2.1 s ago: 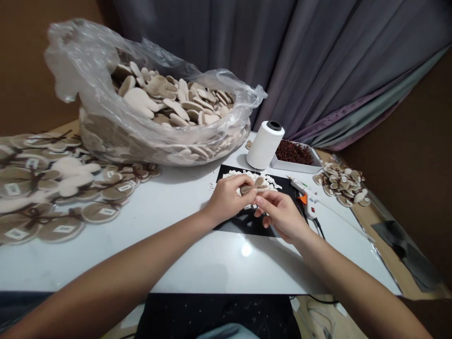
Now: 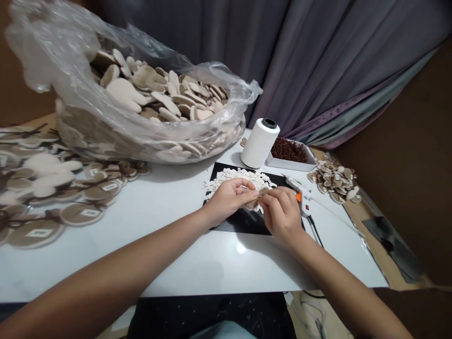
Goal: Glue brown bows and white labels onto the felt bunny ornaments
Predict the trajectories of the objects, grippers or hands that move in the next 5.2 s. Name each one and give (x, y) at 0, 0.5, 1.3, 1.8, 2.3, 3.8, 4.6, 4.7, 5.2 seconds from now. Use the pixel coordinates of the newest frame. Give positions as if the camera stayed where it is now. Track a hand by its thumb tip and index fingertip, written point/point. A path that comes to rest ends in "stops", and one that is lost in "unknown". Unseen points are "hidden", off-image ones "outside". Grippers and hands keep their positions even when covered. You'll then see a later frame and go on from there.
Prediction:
brown felt bunny ornament: (257, 198) (255, 198) (232, 171) (240, 180) (235, 168) (229, 171) (247, 194) (247, 196) (255, 195)
left hand: (260, 192)/(254, 192) (260, 192)/(248, 184) (236, 172)/(219, 164) (246, 186)/(235, 172) (239, 171)/(220, 160) (236, 175)/(225, 164) (263, 205)/(242, 188) (265, 208)/(246, 194) (260, 198)/(252, 200)
right hand: (263, 201)/(257, 201) (286, 196)/(277, 197) (243, 183)/(240, 187) (249, 173)/(246, 178) (244, 176)/(240, 178) (237, 168)/(235, 171) (257, 189)/(255, 196) (253, 192)/(252, 200) (261, 192)/(257, 197)

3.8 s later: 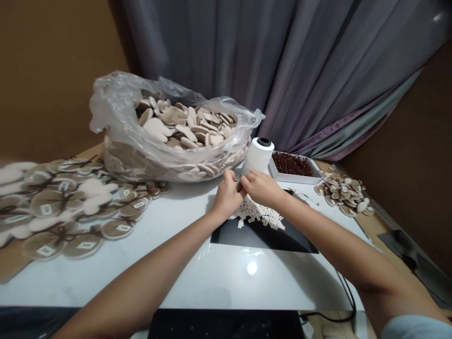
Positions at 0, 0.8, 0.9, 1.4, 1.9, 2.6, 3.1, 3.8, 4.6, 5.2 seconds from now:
brown felt bunny ornament: (240, 186) (258, 207) (258, 209) (265, 208) (267, 218) (265, 210) (267, 217) (269, 215) (265, 206) (260, 202)
left hand: (246, 190)/(237, 180) (273, 217)/(253, 201) (275, 220)/(256, 207) (270, 210)/(262, 212) (269, 212)/(263, 219) (269, 210)/(260, 209) (268, 211)/(262, 216) (268, 208)/(261, 213) (269, 209)/(266, 208) (263, 205)/(263, 204)
right hand: (248, 183)/(245, 186) (266, 202)/(265, 209) (263, 205)/(263, 212) (270, 204)/(267, 210) (272, 207)/(270, 215) (270, 205)/(268, 215) (271, 211)/(273, 220) (280, 203)/(274, 219) (295, 194)/(290, 204) (310, 209)/(318, 217)

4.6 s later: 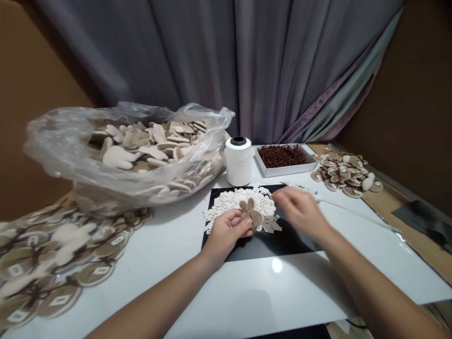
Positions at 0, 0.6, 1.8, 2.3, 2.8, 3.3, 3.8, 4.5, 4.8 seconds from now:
brown felt bunny ornament: (251, 215) (246, 210) (242, 206) stops
white hot glue gun: (308, 192) (307, 192) (284, 223) (284, 222) (283, 220) (281, 226) (282, 225) (280, 222) (286, 207)
left hand: (253, 219)/(253, 216) (248, 214)/(250, 212) (249, 212)/(251, 211) (248, 211)/(251, 209) (248, 211)/(250, 208) (249, 211)/(252, 207) (248, 211)/(251, 209) (248, 212)/(249, 206) (247, 211)/(247, 209)
right hand: (277, 196)/(277, 207) (306, 203)/(317, 211) (276, 238)/(278, 244) unknown

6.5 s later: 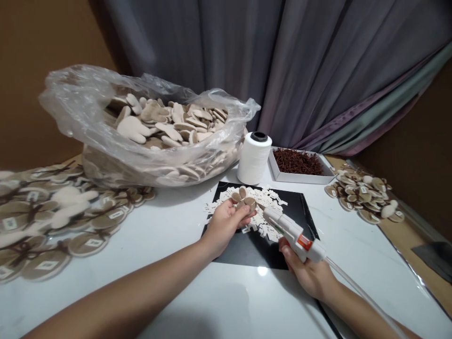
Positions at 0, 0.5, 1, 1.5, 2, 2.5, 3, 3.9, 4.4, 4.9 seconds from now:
right hand: (283, 247)/(284, 255) (282, 251)/(282, 259) (281, 252)/(279, 257) (284, 250)/(278, 247) (284, 248)/(279, 245) (283, 252)/(277, 249) (281, 252)/(275, 250) (285, 243)/(279, 242) (284, 249)/(280, 250) (284, 250)/(281, 251)

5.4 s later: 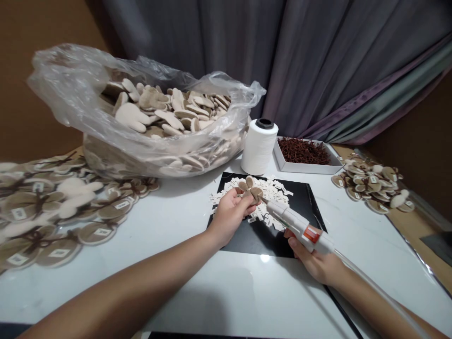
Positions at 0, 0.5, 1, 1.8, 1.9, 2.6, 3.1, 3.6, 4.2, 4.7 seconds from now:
brown felt bunny ornament: (251, 189) (251, 190) (251, 191) (251, 189) (251, 189) (251, 190) (249, 191) (255, 201) (262, 208) (256, 200)
white hot glue gun: (298, 224) (300, 224) (302, 221) (298, 227) (298, 227) (301, 223) (330, 194) (326, 197) (334, 197) (334, 197)
left hand: (254, 194)/(254, 190) (254, 194)/(254, 191) (253, 195)/(253, 191) (255, 193)/(255, 189) (255, 193)/(255, 189) (252, 193)/(253, 190) (251, 195)/(249, 189) (258, 204)/(255, 199) (265, 212)/(261, 206) (260, 205)/(257, 199)
right hand: (290, 239)/(287, 241) (290, 238)/(286, 237) (293, 236)/(286, 231) (292, 240)/(285, 238) (292, 240)/(285, 240) (293, 237)/(287, 233) (317, 199)/(322, 214) (321, 197)/(333, 217) (317, 243)/(308, 257) (303, 200)/(302, 209)

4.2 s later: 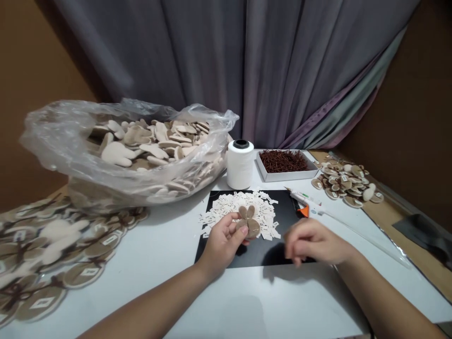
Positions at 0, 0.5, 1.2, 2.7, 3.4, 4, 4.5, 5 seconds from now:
brown felt bunny ornament: (247, 222) (242, 216) (243, 216) (254, 225) (255, 228) (247, 218) stops
left hand: (250, 226)/(247, 221) (244, 220)/(243, 215) (244, 219)/(243, 215) (255, 230)/(252, 223) (256, 233)/(254, 226) (250, 222)/(247, 215) stops
right hand: (292, 247)/(291, 261) (285, 208)/(287, 217) (280, 230)/(280, 229) (270, 232)/(270, 229) (290, 200)/(290, 208) (278, 225)/(279, 236) outside/(275, 287) (278, 312)/(276, 291)

